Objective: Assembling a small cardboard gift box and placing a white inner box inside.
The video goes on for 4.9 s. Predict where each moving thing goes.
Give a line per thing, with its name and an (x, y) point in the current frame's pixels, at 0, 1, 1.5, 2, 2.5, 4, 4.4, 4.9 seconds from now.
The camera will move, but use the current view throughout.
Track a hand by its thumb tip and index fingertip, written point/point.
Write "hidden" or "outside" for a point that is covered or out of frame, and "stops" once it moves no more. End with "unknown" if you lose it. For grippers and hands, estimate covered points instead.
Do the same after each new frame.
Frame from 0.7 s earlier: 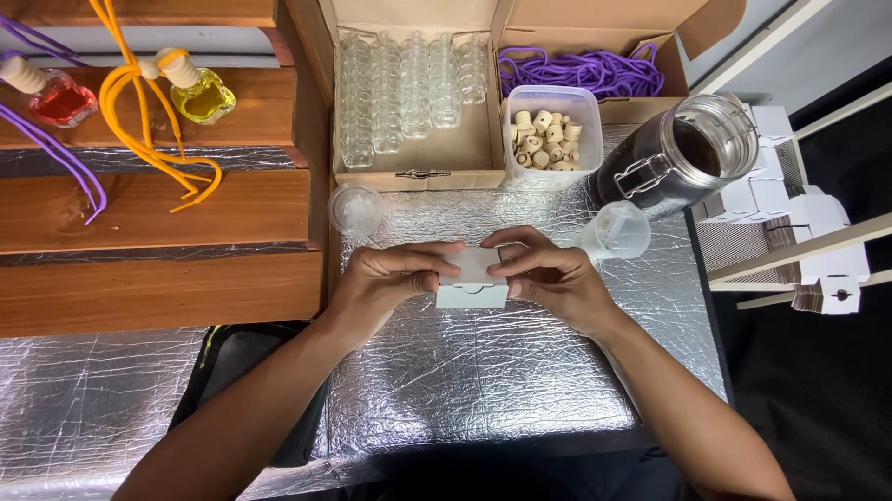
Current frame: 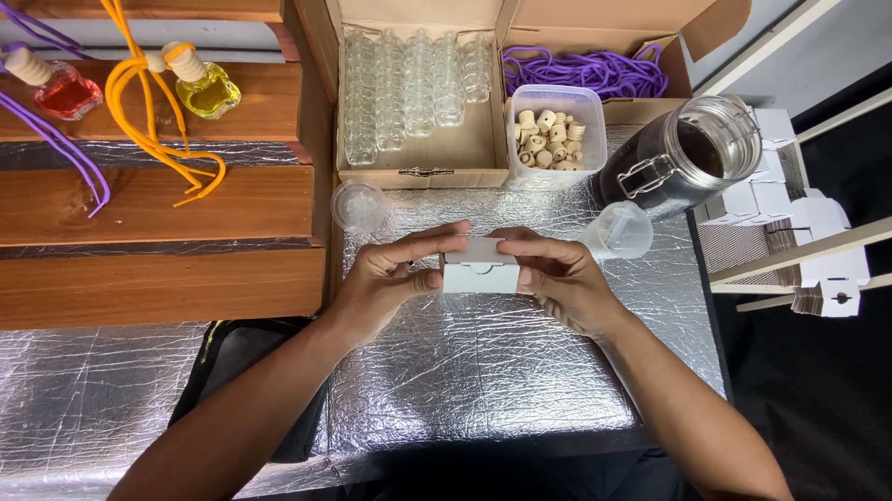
small white cardboard box: (479, 266) (477, 252) (477, 255) (466, 243) (489, 256) (839, 175) (810, 156) (794, 156)
left hand: (456, 278)/(468, 242) (456, 291)/(433, 217) (457, 290)/(433, 212) (449, 269)/(442, 230) (436, 261)/(440, 242) (670, 332)/(707, 337) (702, 352)/(700, 331) (708, 360)/(698, 331)
right hand: (518, 276)/(504, 252) (506, 279)/(519, 211) (501, 278)/(511, 208) (501, 260)/(491, 234) (509, 265)/(506, 243) (831, 174)/(850, 180) (801, 158)/(822, 161) (810, 157)/(822, 149)

